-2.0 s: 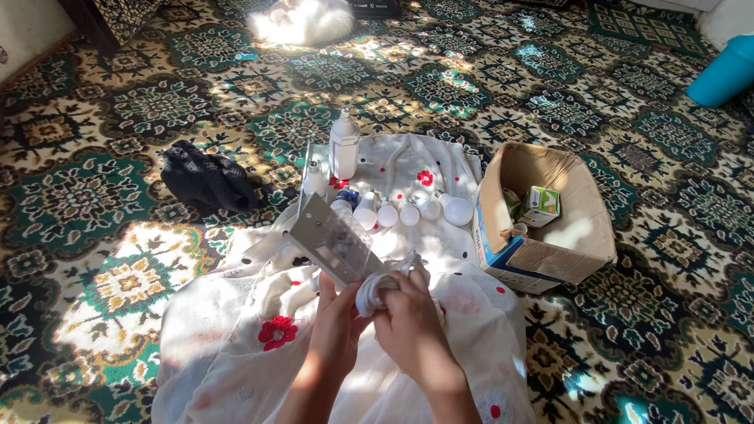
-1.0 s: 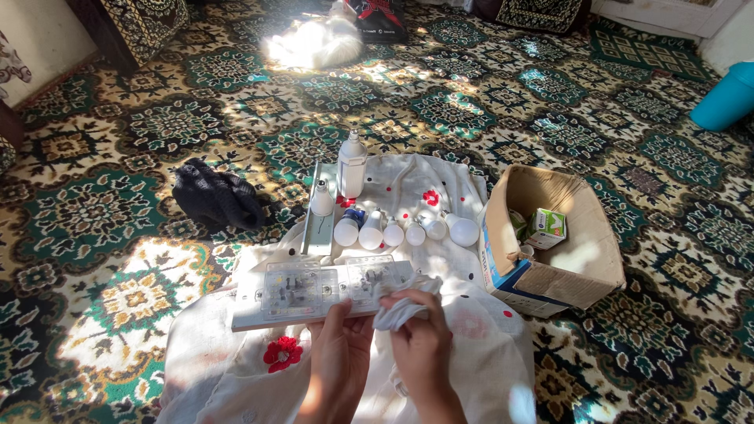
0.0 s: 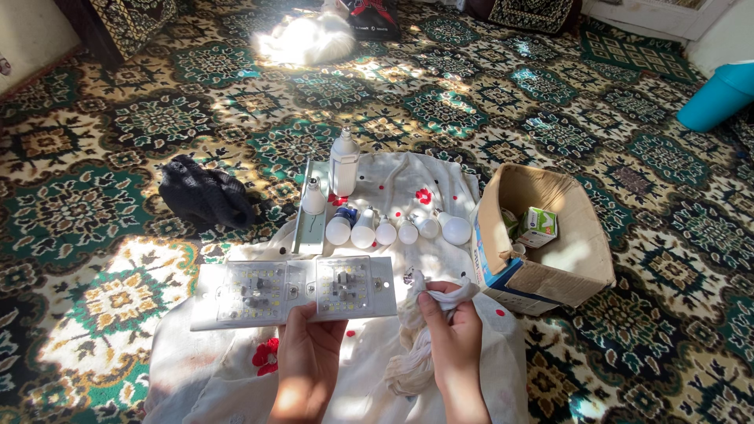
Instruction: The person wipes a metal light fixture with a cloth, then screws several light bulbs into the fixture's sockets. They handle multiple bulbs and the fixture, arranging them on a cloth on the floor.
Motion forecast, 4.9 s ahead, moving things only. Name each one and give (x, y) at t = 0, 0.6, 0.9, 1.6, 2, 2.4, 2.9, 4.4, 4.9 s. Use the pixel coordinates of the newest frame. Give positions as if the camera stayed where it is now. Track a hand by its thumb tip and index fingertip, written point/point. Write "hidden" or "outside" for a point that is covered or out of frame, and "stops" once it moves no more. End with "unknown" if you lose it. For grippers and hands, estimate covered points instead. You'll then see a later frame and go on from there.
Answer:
rectangular metal LED light fixture: (299, 291) (316, 296) (319, 292) (308, 291) (312, 293) (300, 296) (315, 295) (364, 299) (362, 299)
white wiping rag: (419, 330) (416, 322) (411, 323) (402, 321) (404, 319) (380, 325) (408, 326) (416, 300) (409, 328)
left hand: (310, 304)/(312, 291) (326, 314)/(331, 298) (346, 310)/(318, 284) (340, 311)/(313, 289) (338, 313)/(313, 291) (327, 309)/(298, 299) (340, 311)/(316, 289) (394, 355)/(341, 289) (375, 349)/(323, 275)
right hand: (421, 297)/(424, 289) (414, 296)/(410, 290) (398, 309)/(408, 291) (389, 314)/(399, 300) (392, 316)/(396, 302) (370, 343)/(372, 323) (397, 316)/(406, 311) (392, 313)/(395, 294) (410, 307)/(406, 291)

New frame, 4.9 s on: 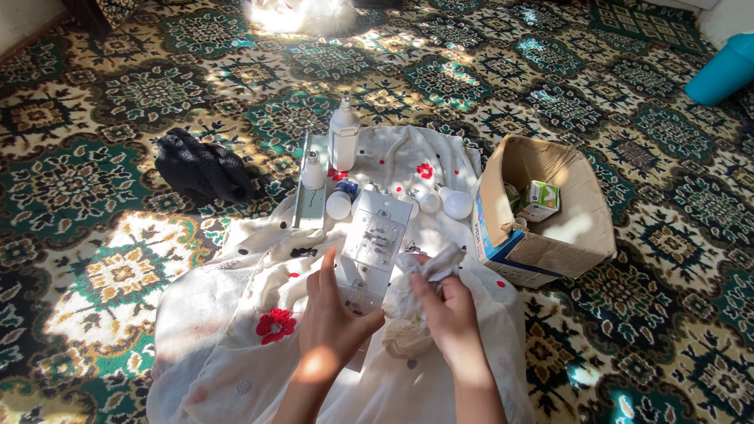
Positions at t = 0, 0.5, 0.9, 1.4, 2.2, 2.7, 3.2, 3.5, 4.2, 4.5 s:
rectangular metal LED light fixture: (366, 269) (372, 256) (389, 257) (393, 256) (378, 263) (412, 266) (383, 273) (381, 263) (397, 295) (394, 287)
white wiping rag: (412, 297) (395, 283) (395, 289) (405, 290) (406, 313) (398, 289) (414, 305) (408, 265) (439, 266) (433, 265)
left hand: (379, 316)/(327, 244) (373, 317)/(336, 256) (381, 324)/(358, 260) (387, 325)/(357, 254) (371, 316)/(342, 242) (400, 332)/(376, 258) (387, 321)/(350, 245) (384, 318)/(351, 257) (384, 344)/(375, 278) (383, 340)/(371, 275)
right hand: (413, 276)/(409, 261) (380, 289)/(389, 279) (387, 290)/(394, 274) (391, 286)/(399, 268) (406, 292)/(404, 277) (391, 295)/(386, 281) (424, 293)/(418, 276) (378, 296)/(384, 262) (424, 272)/(420, 260) (416, 275)/(411, 265)

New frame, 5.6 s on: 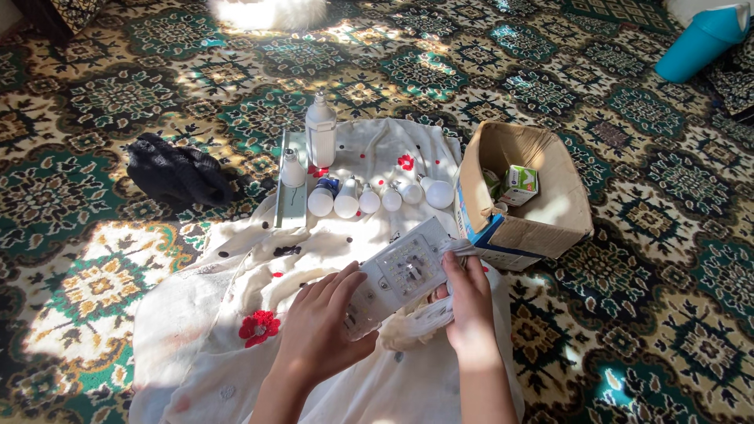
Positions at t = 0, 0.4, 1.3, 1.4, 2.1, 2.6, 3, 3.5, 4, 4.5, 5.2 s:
rectangular metal LED light fixture: (386, 285) (385, 284) (382, 262) (372, 271) (380, 288) (393, 280) (383, 272) (371, 276) (379, 281) (373, 281) (375, 288)
white wiping rag: (422, 318) (424, 314) (374, 279) (393, 277) (425, 310) (425, 306) (421, 304) (412, 298) (466, 267) (485, 270) (414, 263)
left hand: (369, 334)/(359, 274) (370, 343)/(341, 285) (363, 316)/(334, 290) (362, 320)/(336, 292) (371, 338)/(344, 303) (395, 351)/(355, 271) (360, 321)/(364, 279) (344, 315)/(353, 278) (346, 314)/(353, 282) (342, 315)/(350, 281) (358, 328)/(360, 288)
right hand: (448, 259)/(444, 252) (453, 263)/(453, 249) (364, 285)/(372, 280) (382, 270)/(389, 261) (458, 256)/(456, 251) (450, 252)/(443, 250) (440, 251)/(438, 252) (426, 262)/(428, 238) (460, 252)/(465, 240) (486, 253)/(498, 240) (405, 273)/(402, 257)

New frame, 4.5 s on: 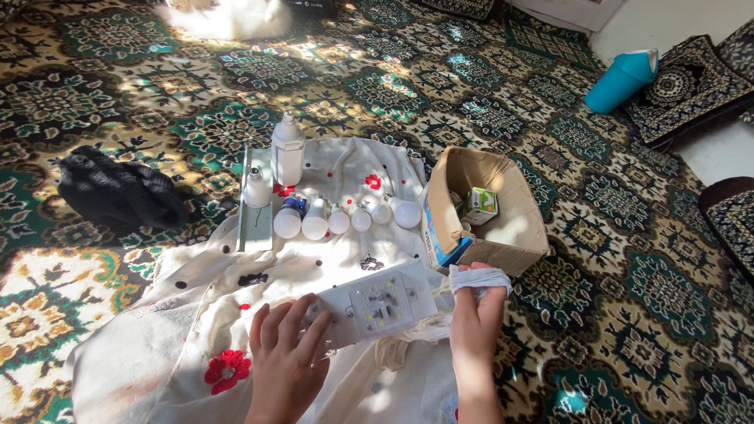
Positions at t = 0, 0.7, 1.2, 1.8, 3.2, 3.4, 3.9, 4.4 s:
rectangular metal LED light fixture: (351, 312) (354, 319) (349, 323) (347, 312) (343, 307) (342, 296) (344, 300) (344, 302)
white wiping rag: (459, 294) (393, 292) (380, 299) (404, 301) (409, 302) (373, 311) (382, 309) (394, 307)
left hand: (319, 349)/(328, 314) (337, 362)/(339, 322) (339, 365)/(334, 317) (346, 363)/(314, 303) (324, 368)/(307, 312) (328, 357)/(303, 307) (324, 359)/(299, 307) (322, 359)/(303, 312)
right hand: (460, 278)/(470, 265) (384, 302)/(380, 286) (374, 315)/(366, 296) (395, 302)/(395, 287) (400, 299)/(405, 288) (367, 314)/(374, 304) (375, 313)/(379, 299) (381, 307)/(388, 297)

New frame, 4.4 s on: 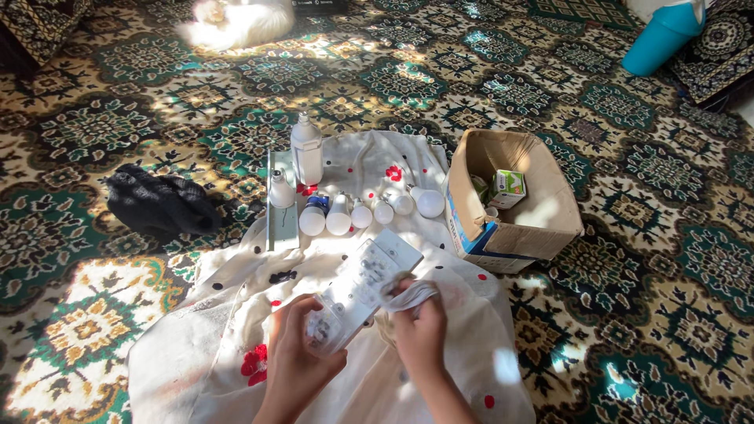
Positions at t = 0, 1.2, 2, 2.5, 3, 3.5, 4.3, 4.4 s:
rectangular metal LED light fixture: (357, 294) (353, 310) (357, 317) (353, 317) (376, 338) (377, 328) (348, 312) (347, 312)
white wiping rag: (408, 297) (429, 288) (414, 286) (403, 267) (415, 283) (427, 274) (416, 312) (416, 312)
left hand: (338, 352)/(317, 307) (325, 356)/(326, 312) (348, 368)/(336, 313) (348, 368)/(335, 317) (370, 372)/(370, 333) (355, 346)/(365, 327) (320, 325)/(344, 313) (316, 326)/(343, 314)
right hand: (395, 298)/(401, 287) (427, 286)/(427, 269) (409, 287)/(405, 275) (399, 273)/(402, 263) (417, 296)/(421, 287) (429, 286)/(433, 280) (436, 338)/(446, 292) (416, 360)/(423, 291)

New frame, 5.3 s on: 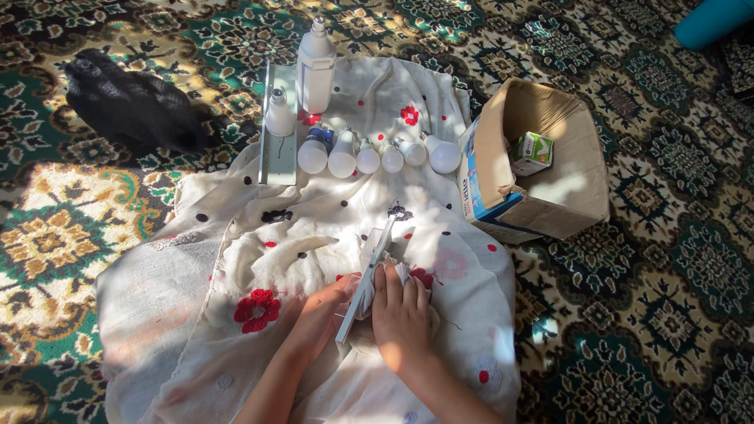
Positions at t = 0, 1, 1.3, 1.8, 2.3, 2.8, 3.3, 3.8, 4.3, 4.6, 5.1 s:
rectangular metal LED light fixture: (365, 283) (415, 74) (394, 21) (389, 82) (386, 100) (397, 82) (394, 55) (383, 70) (386, 65) (392, 78) (404, 106)
white wiping rag: (383, 283) (503, 38) outside (470, 73) (457, 91) (457, 37) (445, 98) (414, 95) (420, 85) (421, 107) (458, 84)
left hand: (350, 288)/(369, 277) (377, 120)/(402, 67) (372, 2)/outside (358, 96)/(375, 83) (353, 114)/(372, 104) (374, 109)/(383, 77) (359, 112)/(340, 2) (370, 142)/(356, 85) (378, 133)/(355, 79) (361, 159)/(356, 87) (325, 88)/(340, 95)
right hand: (381, 303)/(383, 268) (420, 127)/(414, 70) (397, 121)/outside (452, 98)/(460, 64) (469, 94)/(455, 95) (414, 139)/(451, 63) (395, 134)/(388, 91) (391, 134)/(403, 84) (403, 127)/(412, 77) (395, 155)/(400, 107) (429, 116)/(454, 65)

